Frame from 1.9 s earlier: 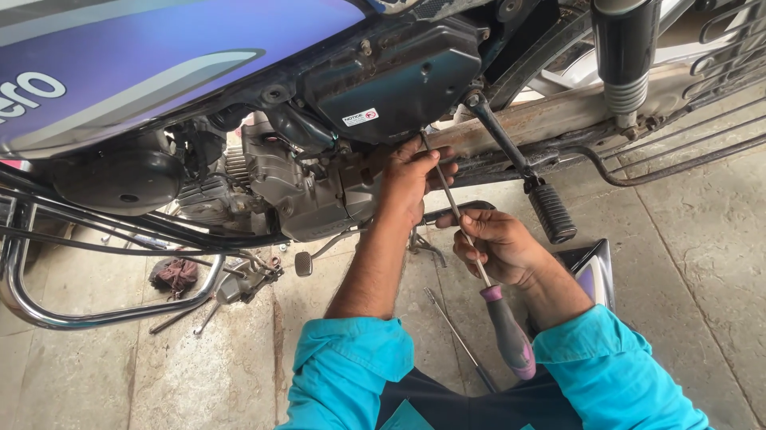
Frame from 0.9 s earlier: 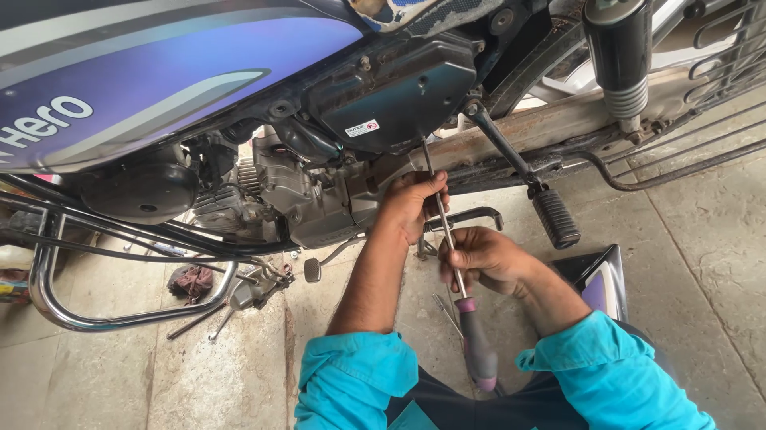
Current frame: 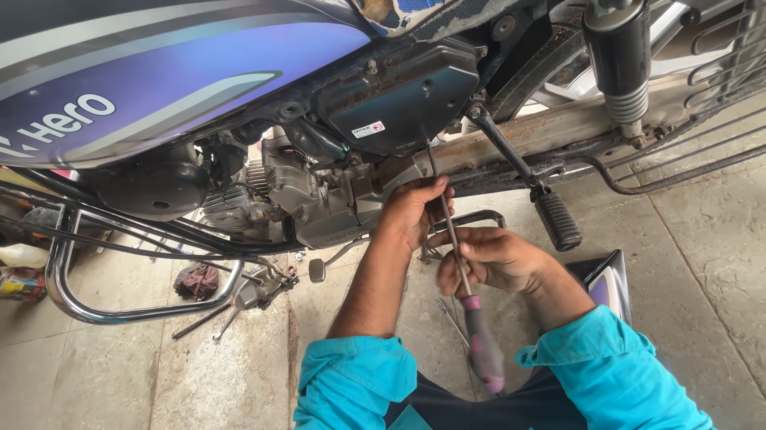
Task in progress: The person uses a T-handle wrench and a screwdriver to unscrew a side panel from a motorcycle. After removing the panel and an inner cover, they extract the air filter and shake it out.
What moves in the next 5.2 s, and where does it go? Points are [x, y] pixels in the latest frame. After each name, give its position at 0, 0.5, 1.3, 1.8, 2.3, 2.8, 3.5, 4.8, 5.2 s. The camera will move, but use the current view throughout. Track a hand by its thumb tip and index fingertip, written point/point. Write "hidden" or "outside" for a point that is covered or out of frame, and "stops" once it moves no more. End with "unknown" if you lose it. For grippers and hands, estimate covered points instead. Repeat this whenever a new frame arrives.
left hand: [443, 179]/[446, 182] [442, 179]/[443, 183] [438, 178]/[444, 178] [435, 177]/[445, 174] [433, 176]/[448, 173] [437, 180]/[450, 177] [422, 146]/[433, 143] [425, 150]/[438, 150] [421, 150]/[434, 151]
right hand: [456, 241]/[435, 242] [464, 246]/[444, 245] [462, 247]/[460, 257] [482, 296]/[445, 278] [477, 303]/[430, 273] [471, 260]/[452, 259] [463, 249]/[456, 252] [460, 241]/[446, 248] [458, 243]/[441, 248]

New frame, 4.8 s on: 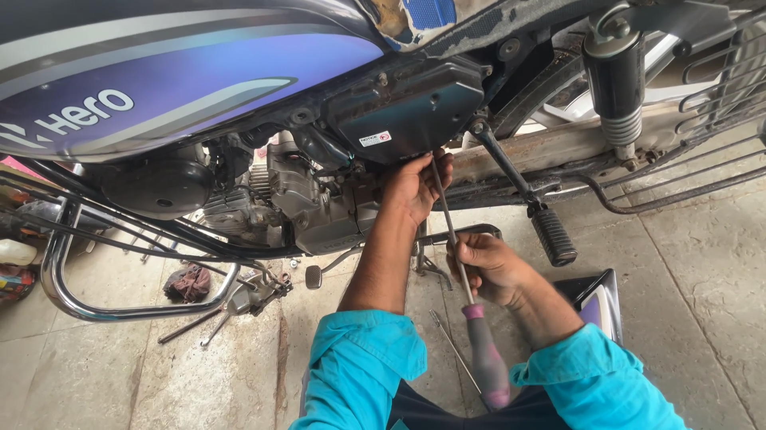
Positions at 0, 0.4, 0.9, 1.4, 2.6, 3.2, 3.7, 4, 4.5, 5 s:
long screwdriver with pink and grey handle: [463, 278] [463, 284] [460, 282] [466, 278] [481, 290] [496, 255] [493, 224] [501, 225] [506, 218] [536, 225]
small metal screw: [487, 70] [487, 70] [487, 70] [487, 70] [487, 70] [487, 70] [487, 70] [487, 70] [487, 70] [452, 64]
left hand: [430, 154]/[442, 154] [425, 153]/[438, 155] [425, 158]/[441, 160] [321, 208]/[317, 211] [438, 193]/[446, 178] [466, 134]/[466, 127] [469, 117]/[454, 87] [474, 111]/[461, 86] [463, 137]/[458, 110] [515, 171]/[524, 153]
right hand: [463, 245]/[448, 251] [461, 247]/[444, 251] [462, 258]/[453, 263] [466, 266]/[459, 270] [481, 260]/[466, 265] [533, 294]/[458, 247] [546, 269]/[462, 227] [546, 263]/[469, 230] [535, 234]/[487, 200] [566, 335]/[570, 351]

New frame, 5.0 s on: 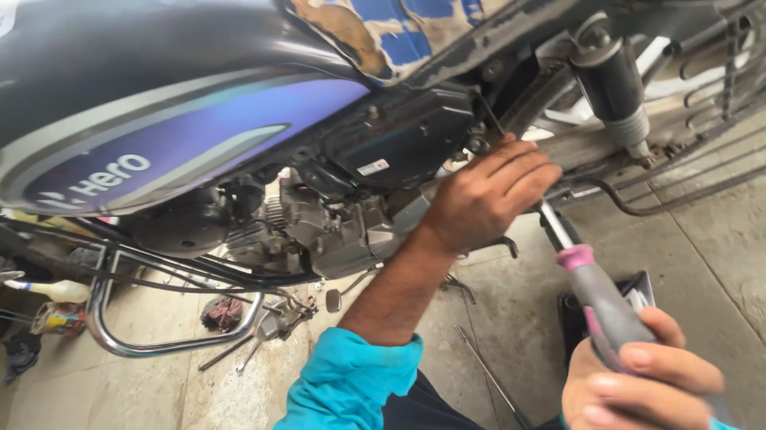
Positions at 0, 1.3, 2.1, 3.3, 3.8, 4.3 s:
long screwdriver with pink and grey handle: [566, 242] [562, 251] [530, 278] [520, 275] [529, 280] [518, 284]
small metal screw: [476, 91] [491, 84] [512, 91] hidden hidden hidden
left hand: [542, 187]/[552, 169] [553, 235]/[566, 219] [491, 137]/[497, 96] [483, 106]/[481, 87] stops
right hand: [602, 358]/[606, 373] [602, 220]/[612, 229] [536, 240]/[514, 254] [539, 237]/[495, 224] [538, 237]/[493, 225] [527, 242]/[490, 231]

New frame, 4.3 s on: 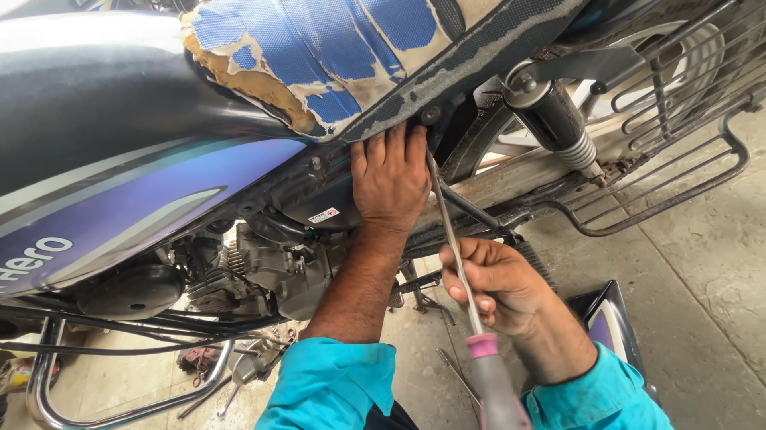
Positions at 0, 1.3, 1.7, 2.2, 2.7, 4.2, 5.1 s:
long screwdriver with pink and grey handle: [472, 305] [488, 304] [475, 310] [489, 307] [482, 308] [470, 315] [457, 321]
small metal screw: hidden [426, 140] hidden hidden hidden [411, 125] hidden
left hand: [419, 142]/[416, 126] [422, 141]/[413, 128] [417, 141]/[413, 126] [417, 141]/[411, 126] [416, 140]/[410, 126] [426, 136]/[411, 128] [421, 116]/[407, 120]
right hand: [475, 263]/[442, 256] [484, 256]/[454, 256] [474, 261]/[445, 253] [480, 254]/[454, 256] [478, 250]/[443, 245] [464, 286]/[447, 286] [450, 314]/[441, 303]

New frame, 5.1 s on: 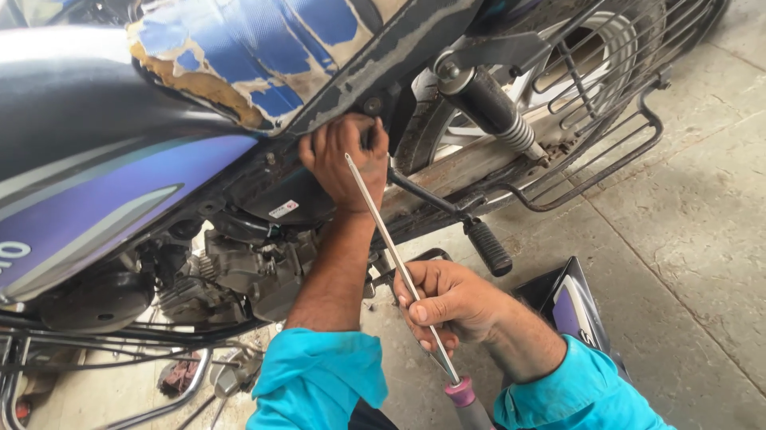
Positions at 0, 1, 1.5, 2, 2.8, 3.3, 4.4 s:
long screwdriver with pink and grey handle: [424, 317] [470, 300] [461, 318] [416, 326] [420, 292] [436, 291] [439, 294]
small metal screw: [270, 158] [270, 158] [270, 158] [270, 158] [270, 158] [270, 158] [288, 164]
left hand: [380, 125]/[367, 130] [277, 266]/[267, 265] [279, 267]/[270, 260] [311, 236]/[290, 221] [339, 166]/[330, 155] [378, 229]/[351, 178] [395, 225]/[396, 199]
right hand: [416, 310]/[409, 301] [466, 297]/[462, 300] [456, 305]/[447, 303] [395, 277]/[378, 288] [389, 230]/[368, 246] [389, 228]/[383, 236] [422, 265]/[415, 273]

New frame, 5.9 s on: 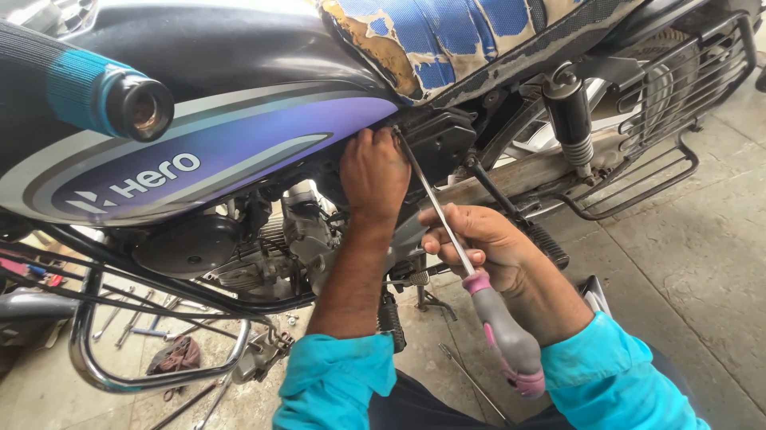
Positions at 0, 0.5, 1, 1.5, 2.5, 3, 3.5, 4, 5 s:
long screwdriver with pink and grey handle: [467, 265] [476, 263] [527, 311] [542, 320] [496, 334] [418, 303] [415, 306] [425, 305] [427, 290]
small metal screw: [396, 129] [399, 131] [384, 131] [314, 234] hidden hidden hidden hidden hidden
left hand: [397, 137]/[388, 132] [392, 146]/[400, 126] [393, 139]/[382, 141] [324, 241]/[314, 239] [354, 235]/[352, 231] [366, 196]/[364, 192] [364, 191]/[365, 195] [374, 186]/[380, 185] [385, 195]/[385, 200]
right hand: [452, 206]/[427, 216] [452, 195]/[417, 214] [497, 264]/[465, 274] [511, 277]/[488, 283] [476, 292]/[450, 312] [395, 255]/[364, 280] [397, 250]/[361, 269] [401, 243]/[369, 267] [447, 323]/[432, 291]

